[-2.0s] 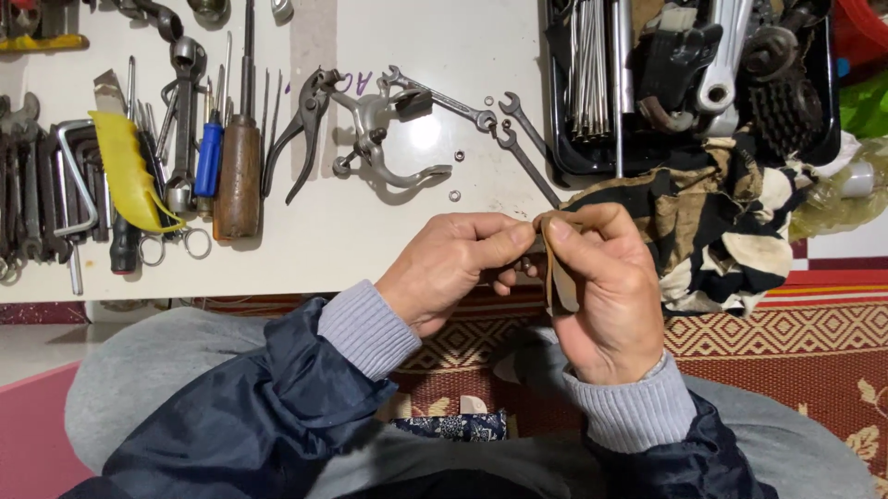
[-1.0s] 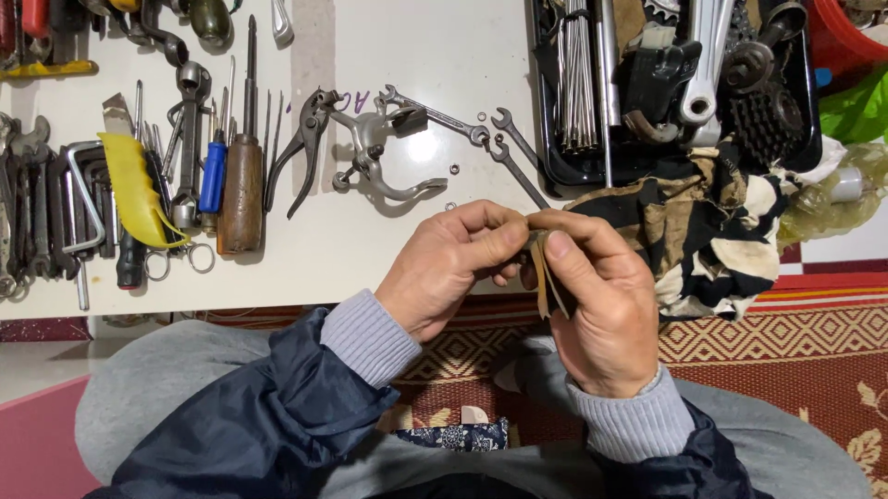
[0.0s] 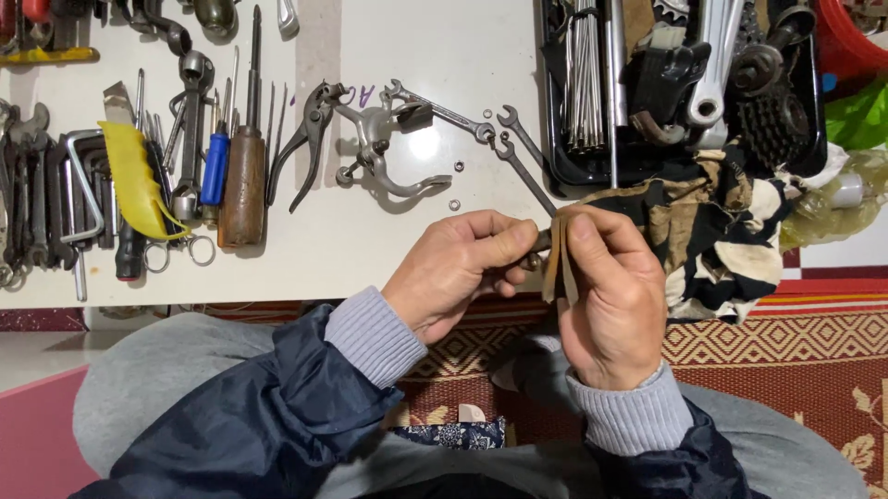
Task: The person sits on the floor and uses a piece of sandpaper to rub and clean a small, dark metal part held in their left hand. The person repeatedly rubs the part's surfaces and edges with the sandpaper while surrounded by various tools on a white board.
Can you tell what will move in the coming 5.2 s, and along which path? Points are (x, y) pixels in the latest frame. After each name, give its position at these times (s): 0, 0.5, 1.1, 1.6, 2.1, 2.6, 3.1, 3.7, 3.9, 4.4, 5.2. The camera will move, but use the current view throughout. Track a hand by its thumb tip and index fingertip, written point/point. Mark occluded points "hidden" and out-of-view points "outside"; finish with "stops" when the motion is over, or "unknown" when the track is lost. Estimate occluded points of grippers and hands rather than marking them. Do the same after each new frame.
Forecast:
folded brown sandpaper: (558, 254) (567, 251) (542, 252) (569, 237) (575, 229) (574, 232) (566, 239) (566, 238) (562, 241) (549, 246) (538, 242)
small dark metal brake pad: (537, 248) (533, 240) (524, 243) (524, 233) (534, 248) (539, 249) (533, 253) (533, 252) (529, 253) (527, 259) (521, 255)
left hand: (536, 227)/(534, 243) (529, 223)/(529, 234) (526, 224)/(537, 224) (517, 222)/(539, 212) (529, 230)/(558, 228) (532, 240)/(552, 226) (527, 248)/(543, 233) (523, 248)/(541, 235) (524, 248)/(540, 235) (518, 257)/(539, 242) (514, 250)/(530, 236)
right hand: (580, 218)/(570, 209) (587, 214)/(582, 199) (550, 230)/(569, 221) (577, 227)/(566, 222) (564, 225)/(562, 219) (563, 228)/(562, 217) (549, 233)/(553, 229) (560, 230)/(565, 230) (552, 234)/(559, 237) (547, 249)/(551, 239) (538, 241)/(543, 234)

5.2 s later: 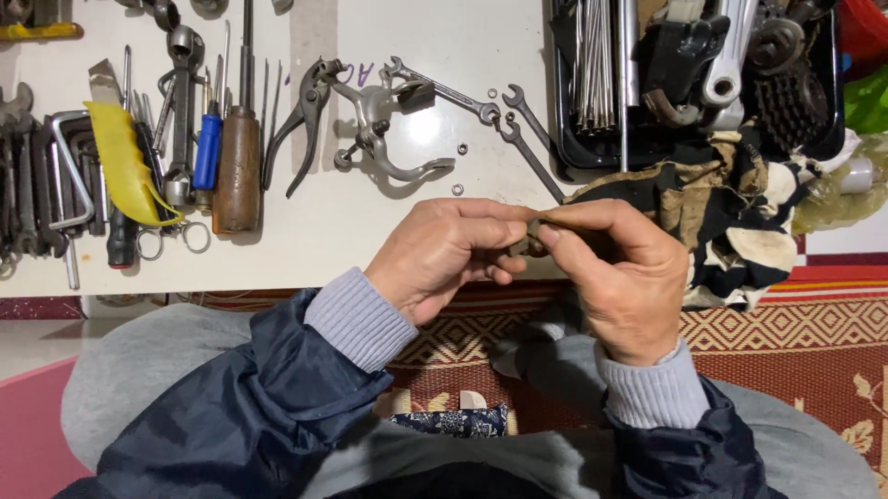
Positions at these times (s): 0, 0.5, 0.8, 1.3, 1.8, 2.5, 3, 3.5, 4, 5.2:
folded brown sandpaper: (544, 227) (547, 228) (542, 222) (583, 217) (581, 244) (560, 249) (562, 242) (550, 261) (558, 247) (548, 261)
small dark metal brake pad: (526, 241) (532, 241) (526, 236) (533, 225) stops
left hand: (519, 236)/(535, 221) (519, 236)/(537, 223) (519, 231)/(535, 217) (525, 226)/(544, 205) (536, 236)/(539, 199) (544, 229)/(540, 207) (547, 224)/(543, 200) (540, 219)/(534, 197) (548, 218)/(541, 196) (540, 217)/(534, 195)
right hand: (544, 226)/(549, 219) (556, 230)/(563, 220) (547, 222)/(554, 214) (571, 214)/(584, 209) (577, 223)/(587, 219) (555, 215)/(569, 220) (563, 204)/(574, 208) (549, 224)/(561, 227) (567, 203)/(577, 206) (553, 219)/(561, 227)

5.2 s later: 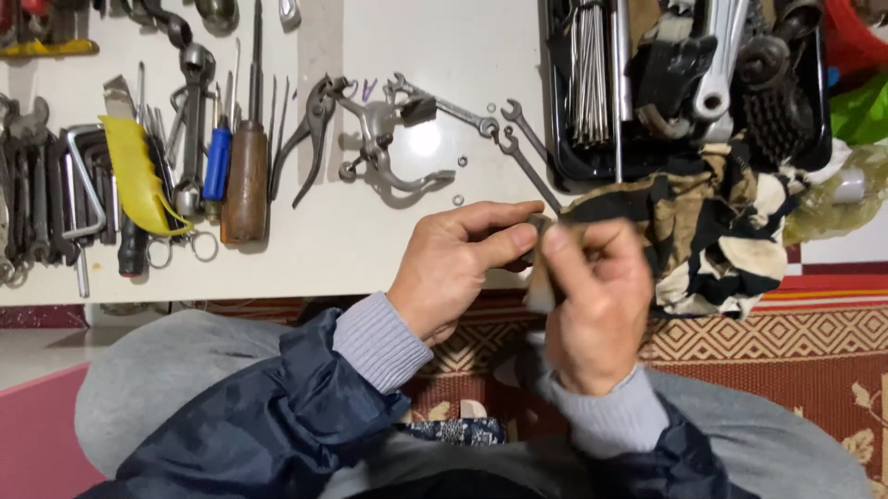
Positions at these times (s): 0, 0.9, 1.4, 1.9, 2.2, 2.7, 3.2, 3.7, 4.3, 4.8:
left hand: (535, 225)/(530, 204) (534, 230)/(531, 207) (540, 227)/(542, 207) (541, 222)/(545, 204) (537, 224)/(545, 207) (543, 226)/(547, 207) (536, 226)/(534, 206) stops
right hand: (548, 227)/(556, 235) (551, 234)/(565, 244) (562, 233)/(577, 240) (562, 218)/(580, 222) (563, 220)/(579, 225) (567, 217)/(583, 225) (545, 233)/(563, 240) (544, 239)/(562, 248) (547, 239)/(566, 245) (556, 232)/(572, 243)

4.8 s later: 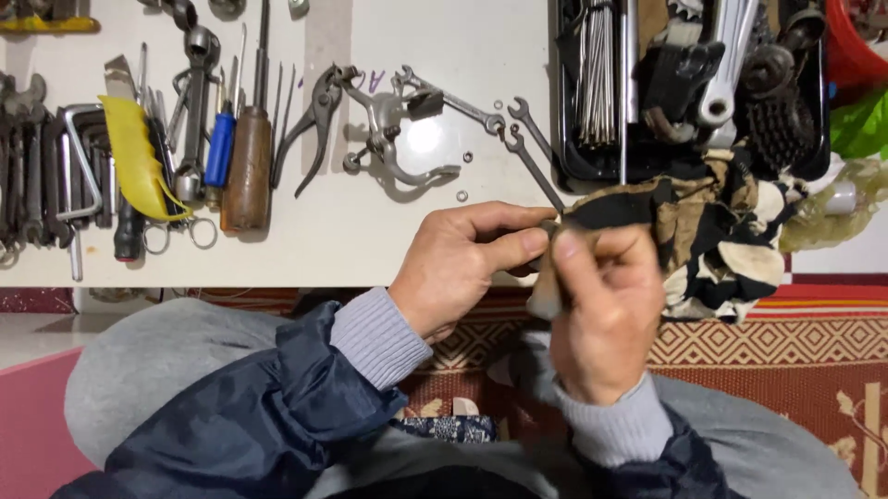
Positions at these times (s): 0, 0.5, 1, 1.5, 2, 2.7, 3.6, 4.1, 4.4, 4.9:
folded brown sandpaper: (551, 273) (581, 247) (556, 251) (541, 228) (540, 235) (546, 236) (541, 239) stops
small dark metal brake pad: (547, 238) (536, 229) (535, 236) (524, 220) (516, 220) (523, 240) (522, 229) stops
left hand: (546, 231)/(542, 208) (531, 221)/(539, 198) (536, 223)/(538, 205) (524, 215)/(522, 192) (520, 209)/(521, 176) (526, 216)/(527, 200) (532, 231)/(527, 195) (527, 227)/(524, 202) (530, 226)/(528, 203) (532, 222)/(529, 193)
right hand: (562, 234)/(577, 245) (606, 207)/(615, 214) (557, 209)/(574, 214) (531, 232)/(549, 217) (556, 236)/(560, 219) (564, 230)/(558, 237) (547, 242)/(553, 214) (550, 241)/(562, 224) (552, 231)/(564, 217) (545, 234)/(560, 218)

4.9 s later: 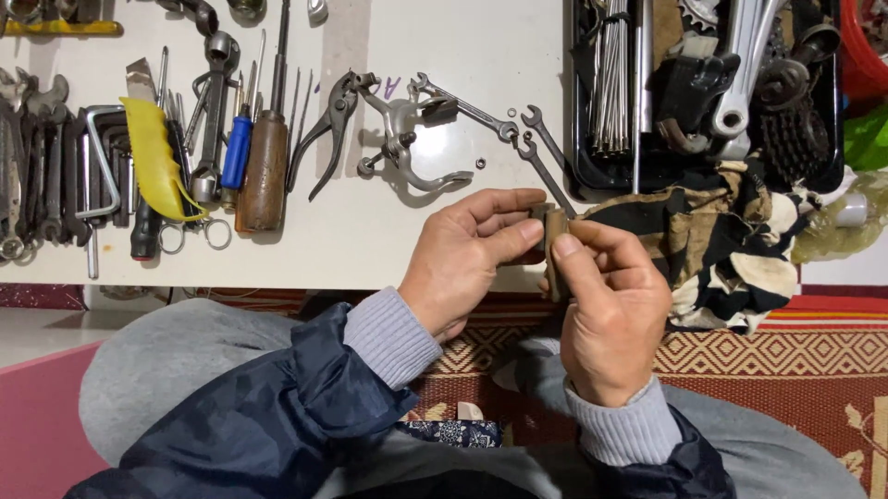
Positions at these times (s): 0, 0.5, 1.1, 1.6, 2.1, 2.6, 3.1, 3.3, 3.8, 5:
folded brown sandpaper: (556, 251) (572, 234) (576, 233) (576, 243) (565, 259) (571, 254) (586, 236) (621, 231) (567, 247) (560, 260)
small dark metal brake pad: (540, 229) (552, 237) (554, 244) (557, 247) (553, 241) (554, 245) (559, 248) (550, 237) stops
left hand: (546, 227)/(543, 198) (556, 235)/(555, 208) (560, 240)/(557, 211) (557, 242)/(556, 211) (554, 238)/(552, 207) (553, 240)/(552, 210) (561, 243)/(561, 211) (546, 237)/(556, 207) (548, 241)/(554, 209) (550, 243)/(555, 210)
right hand: (558, 239)/(573, 224) (576, 218)/(601, 187) (577, 218)/(599, 192) (584, 228)/(605, 203) (572, 247)/(593, 220) (573, 235)/(591, 207) (592, 211)/(616, 185) (639, 215)/(655, 187) (576, 232)/(592, 207) (569, 254)/(586, 228)

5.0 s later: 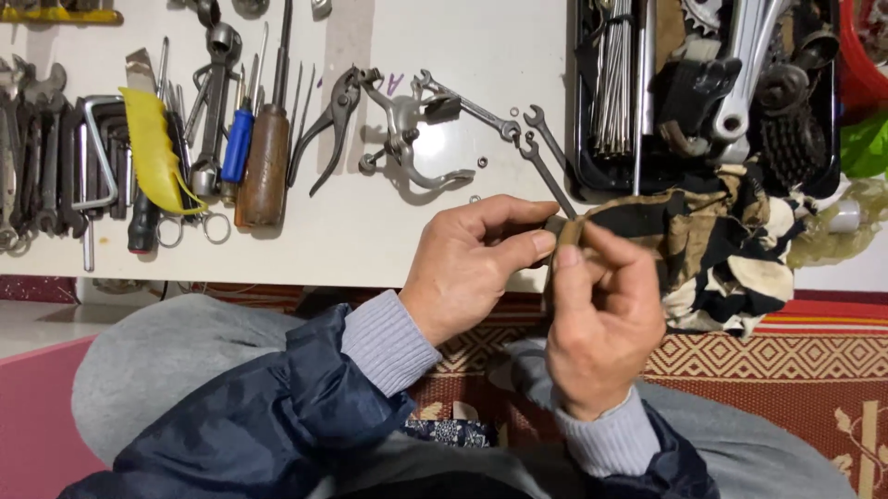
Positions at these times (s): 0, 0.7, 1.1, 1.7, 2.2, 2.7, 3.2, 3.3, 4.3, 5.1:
folded brown sandpaper: (562, 259) (579, 243) (582, 233) (574, 245) (566, 248) (572, 255) (568, 260) (567, 259) (565, 247) (565, 272)
left hand: (552, 242)/(557, 209) (551, 244)/(572, 193) (554, 239)/(559, 205) (546, 228)/(551, 198) (540, 231)/(548, 193) (544, 232)/(551, 200) (546, 237)/(552, 208) (546, 236)/(551, 207) (542, 238)/(549, 209) (543, 236)/(543, 210)
right hand: (572, 253)/(589, 228) (603, 227)/(580, 222) (600, 285)/(578, 214) (577, 251)/(583, 255) (569, 255)/(587, 217) (578, 238)/(589, 208) (568, 244)/(583, 218) (567, 244)/(585, 220) (566, 243)/(580, 227) (566, 247)/(575, 246)

